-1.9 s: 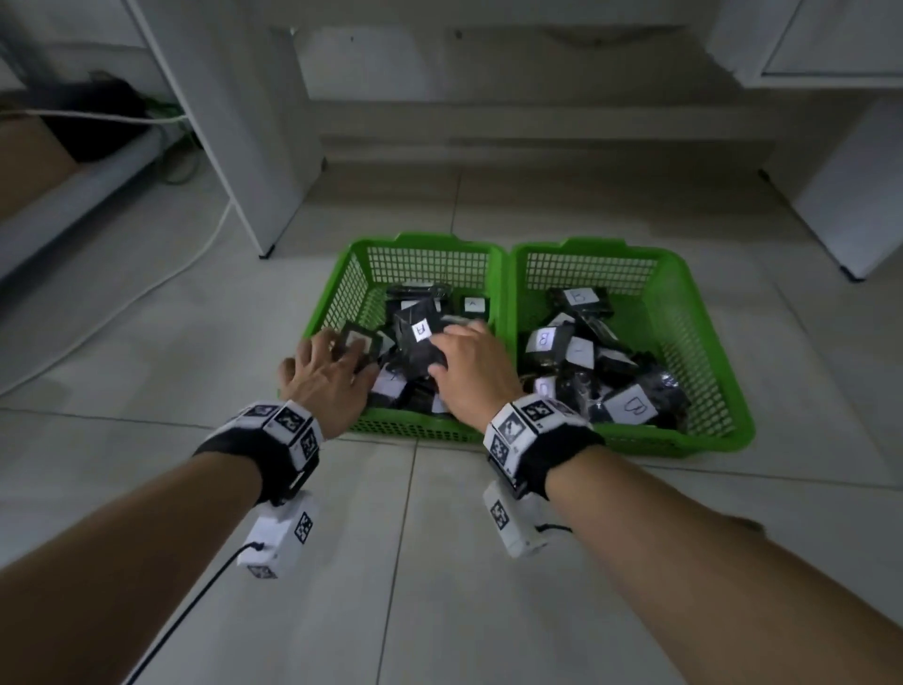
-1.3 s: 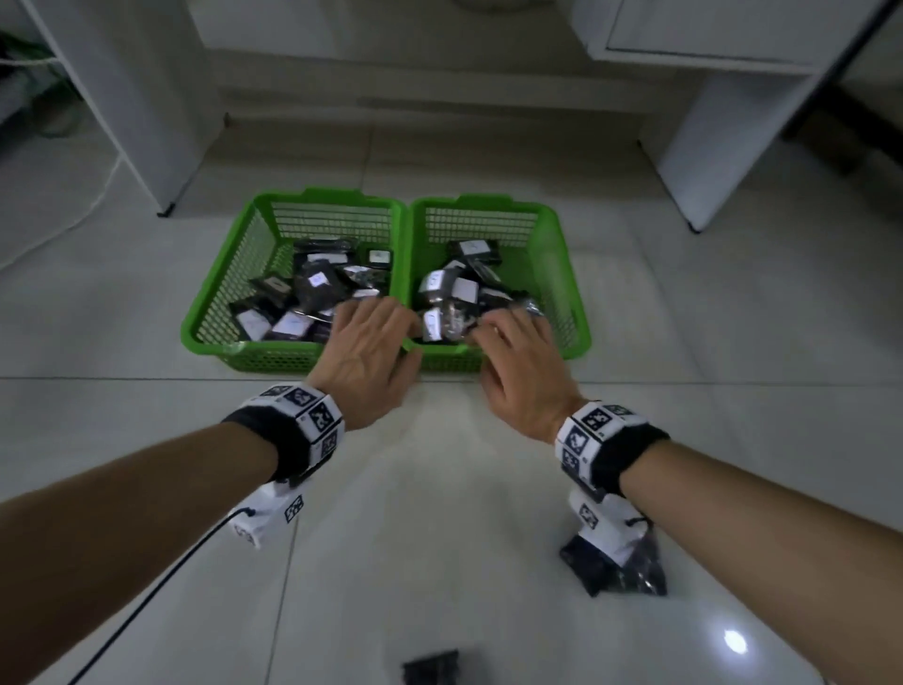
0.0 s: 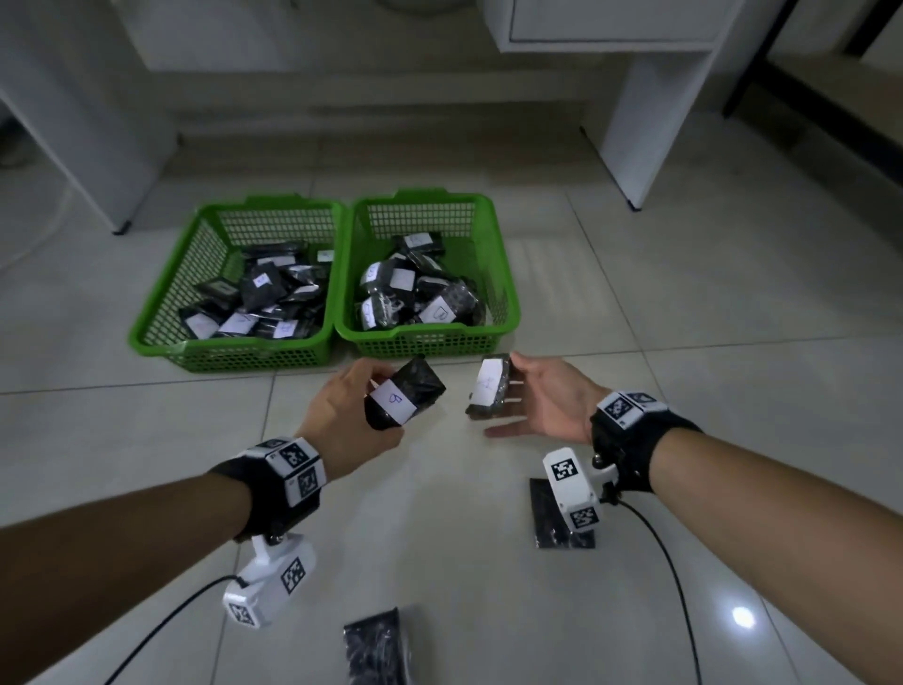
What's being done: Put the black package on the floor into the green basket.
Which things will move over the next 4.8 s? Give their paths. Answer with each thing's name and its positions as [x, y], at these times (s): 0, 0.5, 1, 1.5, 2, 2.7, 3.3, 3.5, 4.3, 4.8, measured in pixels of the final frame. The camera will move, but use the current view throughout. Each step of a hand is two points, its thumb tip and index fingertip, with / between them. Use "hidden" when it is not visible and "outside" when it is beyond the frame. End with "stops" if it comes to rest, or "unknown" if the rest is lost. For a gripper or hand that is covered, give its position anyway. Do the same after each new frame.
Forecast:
black package with B label: [405, 394] [288, 351] [181, 292] [328, 271] [470, 292] [450, 309] stops
black package with A label: [490, 386] [372, 362] [283, 295] [283, 299] stops
flat black package with B label: [557, 516] [557, 516] [552, 513] [547, 511] [542, 509] [498, 459] [471, 455] [459, 447] [397, 266] [410, 284]
shiny black package with white label: [377, 648] [377, 648] [377, 648] [377, 648] [377, 648] [377, 648] [364, 670] [405, 604] [245, 266] hidden
left hand: [401, 436]/[392, 378] [296, 386]/[271, 338] [204, 315]/[168, 299] [331, 298]/[313, 275] [455, 309]/[449, 296] [422, 471]/[427, 456] [329, 644]/[369, 645] [364, 608]/[398, 604] [249, 281]/[244, 261] [271, 297]/[262, 275]
right hand: [509, 357]/[483, 384] [378, 370]/[381, 346] [283, 306]/[286, 284] [418, 385]/[423, 369] [523, 504]/[558, 471] [505, 487]/[487, 462] [485, 488]/[471, 449] [474, 464]/[472, 431] [402, 283]/[401, 253] [395, 295]/[424, 286]

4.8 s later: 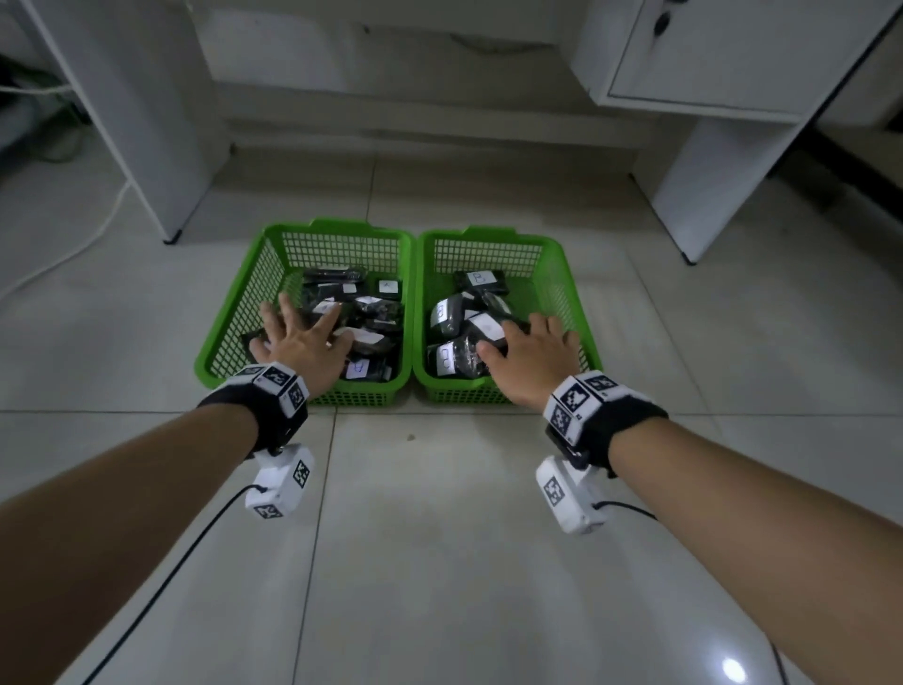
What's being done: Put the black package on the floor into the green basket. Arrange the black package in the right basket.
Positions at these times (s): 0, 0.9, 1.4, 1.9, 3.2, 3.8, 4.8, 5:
black package with B label: [480, 281] [480, 281] [480, 281] [480, 281] [478, 281] [481, 261] [467, 268] [464, 274]
left hand: [351, 335]/[339, 308] [442, 284]/[427, 279] [439, 312]/[432, 268] [440, 286]/[437, 262] [469, 257]/[467, 238] [469, 257]/[468, 244] [461, 252]/[454, 247] [455, 256]/[456, 253]
right hand: [485, 345]/[508, 335] [480, 337]/[493, 325] [483, 330]/[492, 330] [481, 322]/[494, 318] [489, 279]/[494, 288] [501, 268]/[507, 255] [541, 251]/[550, 236] [531, 245]/[535, 227]

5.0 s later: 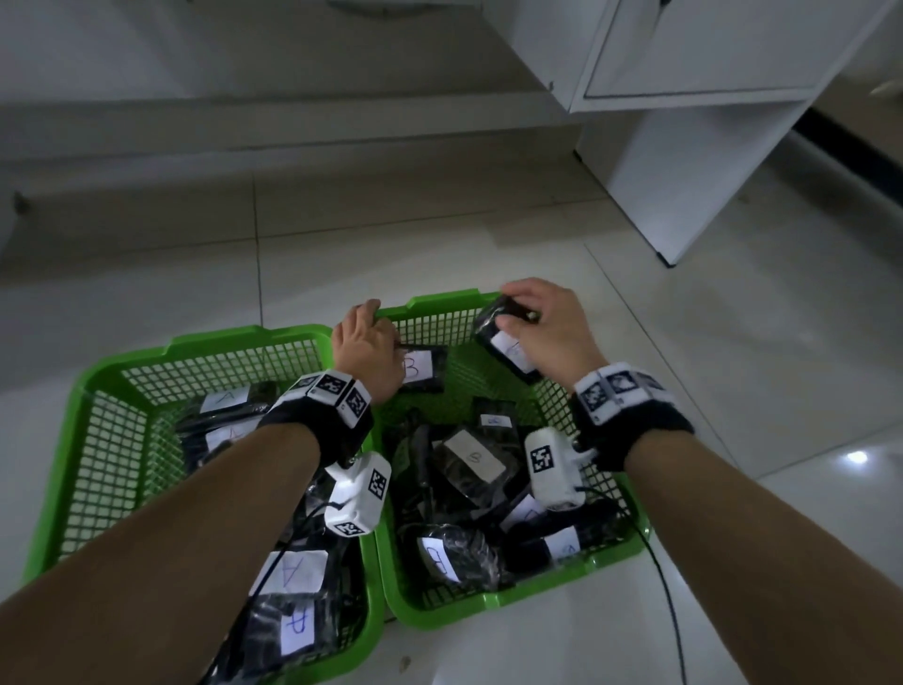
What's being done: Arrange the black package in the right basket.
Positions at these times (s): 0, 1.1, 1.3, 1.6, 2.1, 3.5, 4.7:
flat black package with B label: [474, 459] [474, 459] [474, 459] [474, 459] [451, 409] [429, 367] [508, 360]
black package with B label: [511, 343] [494, 345] [470, 355] [488, 359] stops
left hand: [400, 347]/[400, 336] [383, 386]/[413, 310] [405, 385]/[411, 323] [469, 394]/[468, 379] [441, 379]/[441, 362] [405, 360]/[403, 347] [423, 407]/[436, 390]
right hand: [506, 322]/[506, 293] [429, 386]/[423, 393] [499, 376]/[479, 372] [533, 441]/[513, 405] [492, 421]/[502, 387] [490, 414]/[474, 411] [540, 355]/[545, 355]

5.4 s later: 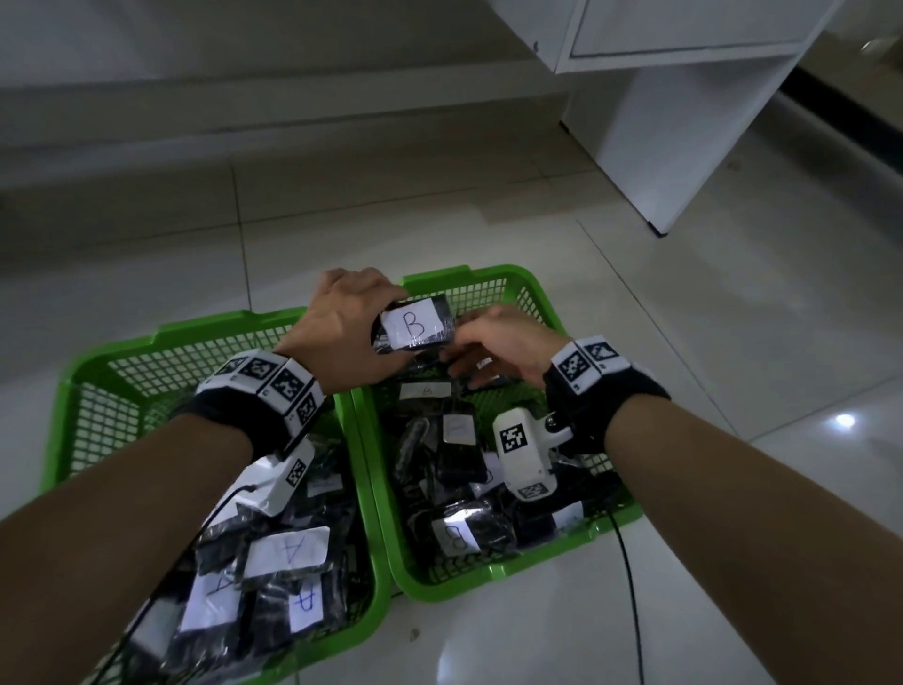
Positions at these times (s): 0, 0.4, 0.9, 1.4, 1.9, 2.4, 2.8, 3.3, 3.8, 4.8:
flat black package with B label: [413, 325] [396, 329] [421, 375] [417, 331] [412, 296] [383, 279] [416, 347] [431, 396] stops
long black package with white label: hidden hidden [512, 406] [484, 391] [454, 375] [425, 382] [462, 392] [517, 355] [518, 350] [539, 302]
left hand: [415, 355]/[404, 297] [404, 358]/[385, 310] [423, 401]/[409, 369] [418, 357]/[403, 328] [398, 315]/[395, 309] [377, 292]/[383, 299] [417, 362]/[407, 344] [431, 424]/[420, 376] [422, 435]/[419, 368] [395, 308]/[402, 289]
right hand: [452, 345]/[447, 347] [431, 428]/[441, 388] [537, 421]/[544, 388] [481, 400]/[475, 400] [470, 428]/[472, 414] [443, 428]/[447, 405] [476, 415]/[470, 381] [522, 370]/[523, 356] [522, 365]/[523, 351] [505, 334]/[507, 323]

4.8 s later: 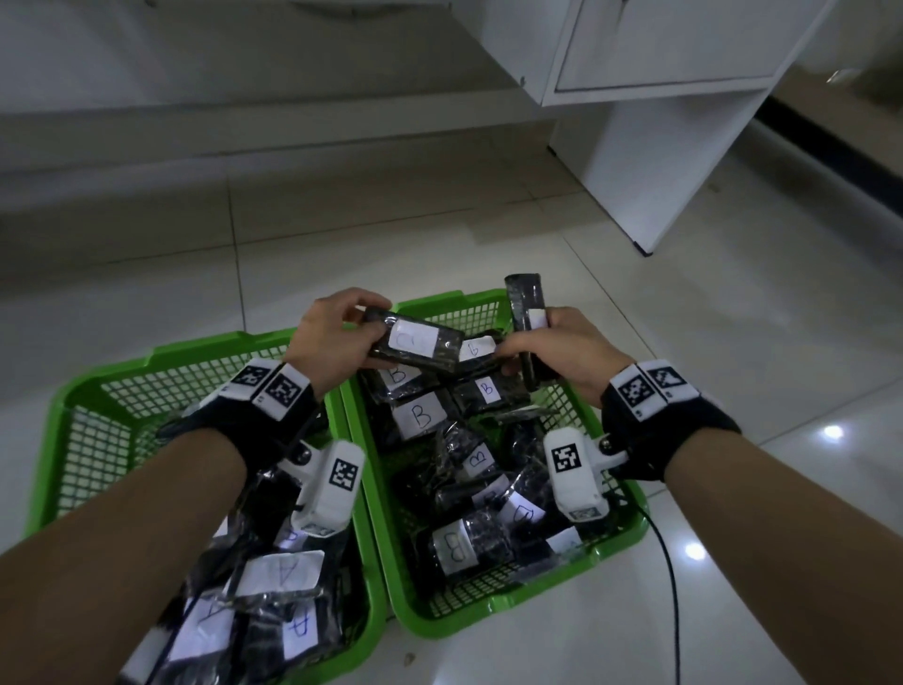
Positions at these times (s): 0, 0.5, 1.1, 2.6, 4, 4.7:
long black package with white label: [529, 322] [551, 322] [573, 359] [573, 376] [492, 338] [463, 338]
black package with B label: [416, 340] [469, 365] [490, 386] stops
left hand: [388, 329]/[395, 310] [448, 361]/[445, 352] [485, 390]/[480, 351] [505, 402]/[489, 355] [446, 322]/[443, 315] [406, 387]/[407, 295]
right hand: [496, 353]/[499, 342] [522, 362]/[533, 356] [527, 369]/[564, 366] [569, 389]/[569, 382] [504, 372]/[502, 337] [495, 343]/[474, 328]

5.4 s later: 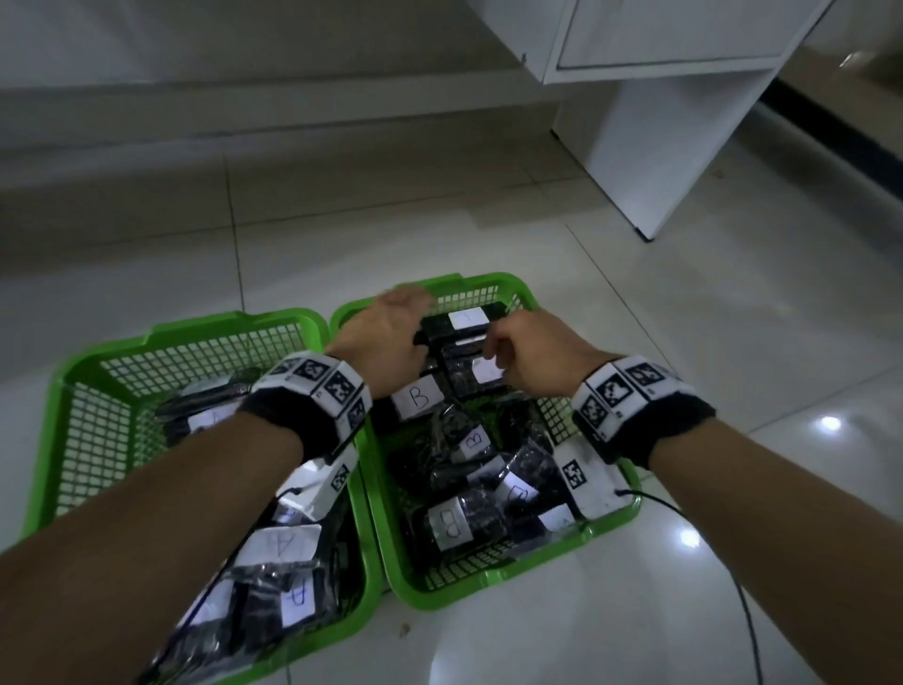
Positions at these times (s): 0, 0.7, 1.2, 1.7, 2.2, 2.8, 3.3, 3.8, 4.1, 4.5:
black package with B label: [484, 370] [495, 368] [473, 313] [442, 334] [411, 348] stops
crinkled black package with B label: hidden hidden hidden hidden [432, 424] [432, 424] [432, 424] [437, 408] [443, 389] [445, 384]
left hand: [425, 349]/[431, 298] [469, 333]/[479, 346] [449, 305]/[458, 274] [439, 293]/[438, 295] [386, 310]/[382, 304] [391, 389]/[398, 360] [412, 398]/[404, 372] [447, 420]/[433, 403] [460, 419]/[430, 373] [447, 420]/[423, 368]
right hand: [505, 374]/[485, 360] [519, 364]/[504, 347] [504, 329]/[495, 278] [488, 353]/[481, 290] [444, 398]/[427, 340] [463, 340]/[458, 313] [496, 355]/[478, 333] [446, 413]/[443, 399] [490, 387]/[481, 362] [499, 395]/[488, 340]

